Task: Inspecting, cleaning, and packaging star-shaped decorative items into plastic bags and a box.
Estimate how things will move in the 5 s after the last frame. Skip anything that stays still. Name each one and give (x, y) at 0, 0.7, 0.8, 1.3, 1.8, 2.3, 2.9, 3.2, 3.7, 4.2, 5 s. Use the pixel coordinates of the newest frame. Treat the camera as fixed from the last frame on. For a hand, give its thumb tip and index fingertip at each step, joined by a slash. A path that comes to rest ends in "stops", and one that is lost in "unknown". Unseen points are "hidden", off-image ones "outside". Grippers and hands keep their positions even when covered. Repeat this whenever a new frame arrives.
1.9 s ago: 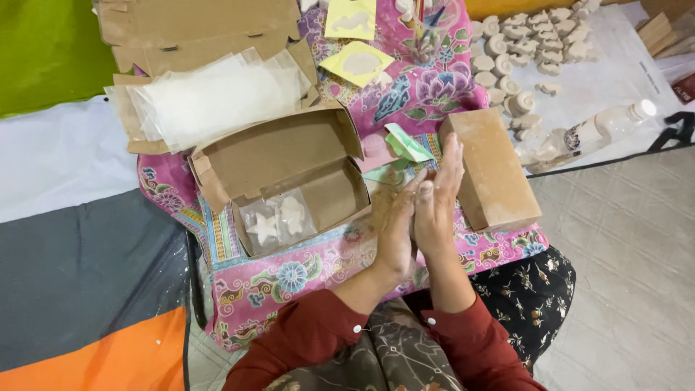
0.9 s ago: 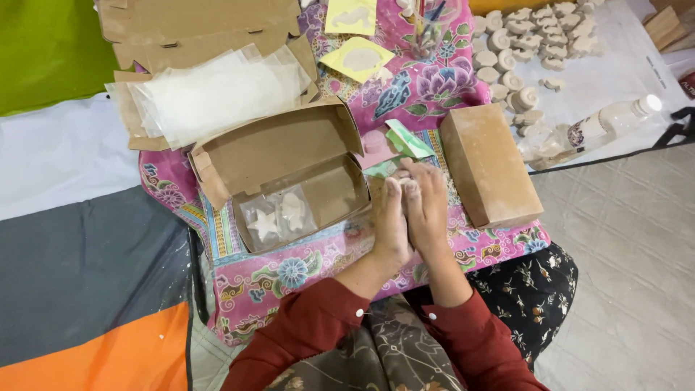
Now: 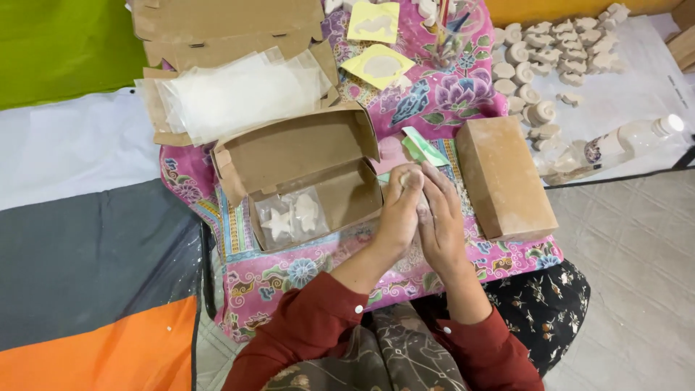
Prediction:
white spiral shell plaster piece: (412, 182) (447, 210) (464, 213) (455, 227) (442, 223) (448, 226) (396, 192) (410, 199) (403, 239) (458, 196) hidden
small clear plastic bag: hidden hidden hidden (240, 91) (231, 83) (219, 71) (345, 104) (361, 171) (355, 216) (355, 226) (365, 221)
left hand: (415, 172)/(418, 164) (487, 257)/(462, 199) (486, 270)/(455, 196) (222, 102)/(172, 74) (180, 87)/(183, 89) (190, 42)/(178, 45) (319, 115)/(310, 110) (363, 176)/(351, 162) (343, 170)/(366, 179) (351, 202)/(363, 198) (370, 198)/(394, 187)
right hand: (420, 205)/(418, 175) (450, 218)/(443, 187) (473, 212)/(458, 189) (458, 215)/(445, 204) (440, 213)/(435, 196) (450, 214)/(440, 201) (390, 204)/(387, 137) (395, 202)/(396, 154) (384, 248)/(394, 218) (479, 196)/(443, 172) (388, 212)/(391, 199)

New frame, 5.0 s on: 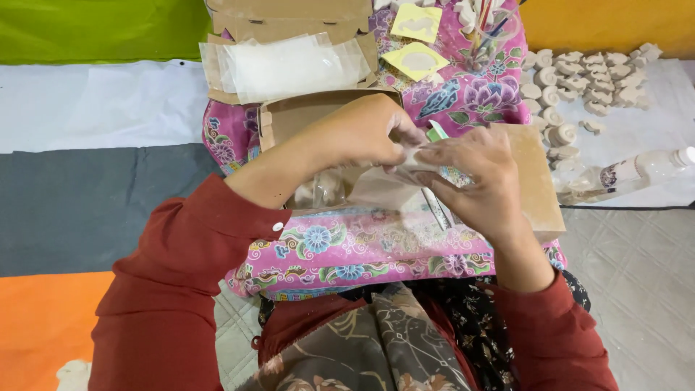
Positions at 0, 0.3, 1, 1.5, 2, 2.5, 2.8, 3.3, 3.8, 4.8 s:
white spiral shell plaster piece: hidden hidden (415, 178) (391, 198) (366, 216) (369, 217) (350, 174) (325, 51) (310, 35) (314, 47)
small clear plastic bag: (389, 182) (401, 171) (436, 151) (409, 159) (405, 201) (403, 207) (379, 142) outside (312, 60) (317, 63)
left hand: (399, 155)/(421, 150) (410, 145)/(448, 140) (428, 107)/(467, 99) (395, 219)/(389, 204) (376, 234)/(372, 207) (375, 234)/(373, 217) (355, 191)/(352, 175) (315, 40)/(313, 30) (281, 48)/(298, 51) (300, 77)/(298, 53)
right hand: (412, 173)/(418, 158) (424, 161)/(425, 147) (410, 199)/(418, 167) (385, 217)/(410, 170) (448, 217)/(451, 211) (423, 184)/(430, 183) (448, 158)/(428, 73) outside (334, 43)/(327, 42) (341, 71)/(343, 46)

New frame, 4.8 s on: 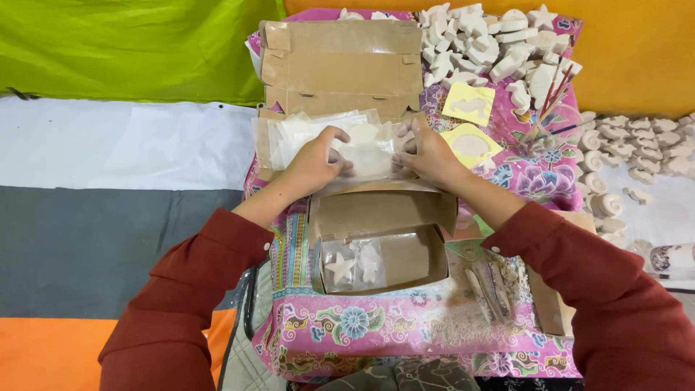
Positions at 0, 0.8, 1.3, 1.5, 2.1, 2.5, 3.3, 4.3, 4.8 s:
white spiral shell plaster piece: (367, 139) (365, 138) (368, 135) (367, 134) (369, 139) (376, 138) (370, 136) (403, 255) (398, 255)
small clear plastic bag: (367, 151) (368, 150) (368, 134) (367, 132) (371, 135) (378, 134) (372, 135) (404, 259) (398, 257)
left hand: (350, 169)/(351, 144) (354, 166)/(354, 158) (351, 124)/(349, 126) (352, 126)/(349, 115) (366, 150)/(361, 127) (370, 158)/(366, 133) (370, 157)/(368, 134) (327, 272)/(330, 273) (353, 282)/(346, 274)
right hand: (392, 162)/(395, 137) (392, 163)/(392, 162) (383, 128)/(383, 130) (379, 134)/(379, 135) (385, 128)/(383, 131) (390, 127)/(390, 125) (372, 160)/(379, 136) (404, 258)/(413, 234) (407, 260)/(409, 248)

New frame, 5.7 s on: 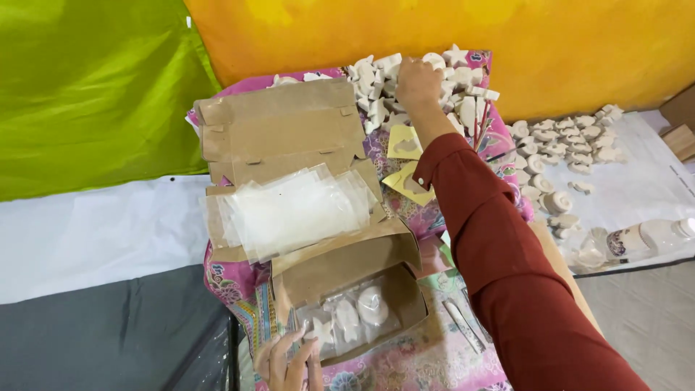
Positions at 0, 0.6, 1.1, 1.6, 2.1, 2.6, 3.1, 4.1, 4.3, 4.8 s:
white seahorse-like plaster piece: hidden (395, 193) (416, 339) (432, 331) (443, 324) (457, 340) (455, 346) (452, 322) stops
metal scraping tool: (462, 325) (462, 325) (462, 325) (469, 314) (474, 327) (485, 328) (483, 328) (474, 320) (471, 323) (472, 327)
left hand: (315, 342)/(316, 342) (354, 347)/(353, 335) (409, 352)/(404, 323) (418, 324)/(425, 314) (432, 313)/(443, 319) (446, 322)/(457, 325) (448, 327)/(455, 333) (456, 340)/(449, 314) (449, 339)/(434, 306) (455, 341)/(440, 301)
right hand: (405, 85)/(406, 72) (414, 205)/(399, 198) (452, 353)/(439, 352) (472, 321)/(477, 314) (471, 330)/(478, 327) (482, 328)/(490, 325) (480, 328)/(488, 324) (478, 328)/(479, 322) (477, 334)/(479, 327) (477, 335)/(478, 329)

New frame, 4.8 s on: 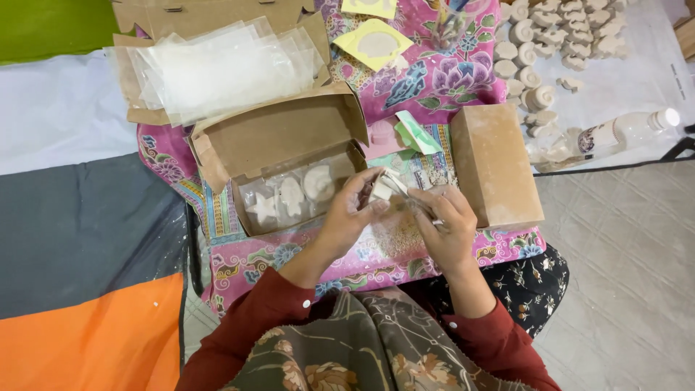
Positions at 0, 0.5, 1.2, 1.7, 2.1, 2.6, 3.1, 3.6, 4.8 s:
white seahorse-like plaster piece: (383, 188) (393, 195) (368, 186) (385, 192) (392, 187) (398, 189) (400, 187) (381, 183) (376, 177)
metal scraping tool: (406, 192) (407, 185) (419, 192) (388, 190) (405, 191) (411, 193) (403, 194) (392, 190) (414, 188)
left hand: (388, 207)/(380, 170) (398, 214)/(391, 183) (368, 182)/(366, 166) (389, 218)/(388, 189) (394, 213)/(396, 171) (397, 217)/(398, 172) (402, 212)/(403, 169) (367, 163)/(386, 178) (370, 163)/(381, 154)
right hand: (410, 200)/(410, 192) (420, 187)/(415, 186) (423, 198)/(428, 186) (407, 190)/(396, 191) (421, 193)/(413, 193) (424, 191)/(418, 192) (418, 196)/(411, 196) (393, 198)/(396, 191) (416, 190)/(418, 178)

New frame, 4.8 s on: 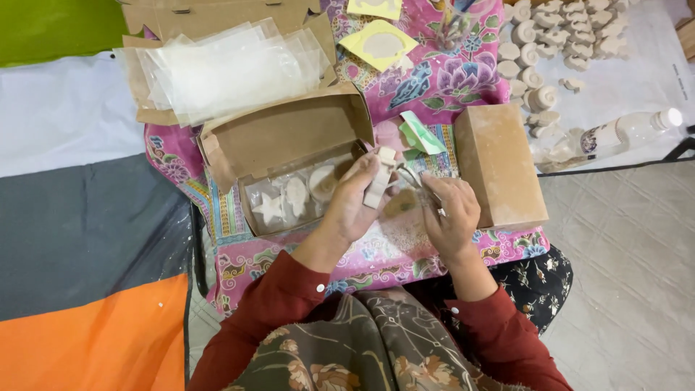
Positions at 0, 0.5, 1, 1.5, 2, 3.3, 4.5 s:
white seahorse-like plaster piece: (380, 177) (375, 176) (374, 165) (378, 163) (378, 160) (375, 181) (374, 180)
metal scraping tool: (418, 187) (398, 177) (411, 176) (401, 191) (389, 191) (390, 193) (384, 188)
left hand: (375, 163)/(385, 154) (371, 162)/(376, 140) (366, 150)/(371, 130) (372, 148)/(378, 130) (370, 147)/(374, 129) (369, 143)/(394, 150) (371, 150)/(389, 149)
right hand: (420, 190)/(422, 178) (410, 182)/(404, 187) (421, 178)/(414, 179) (398, 191)/(402, 187) (389, 190)/(390, 184) (388, 196)/(390, 192) (387, 193)/(385, 186)

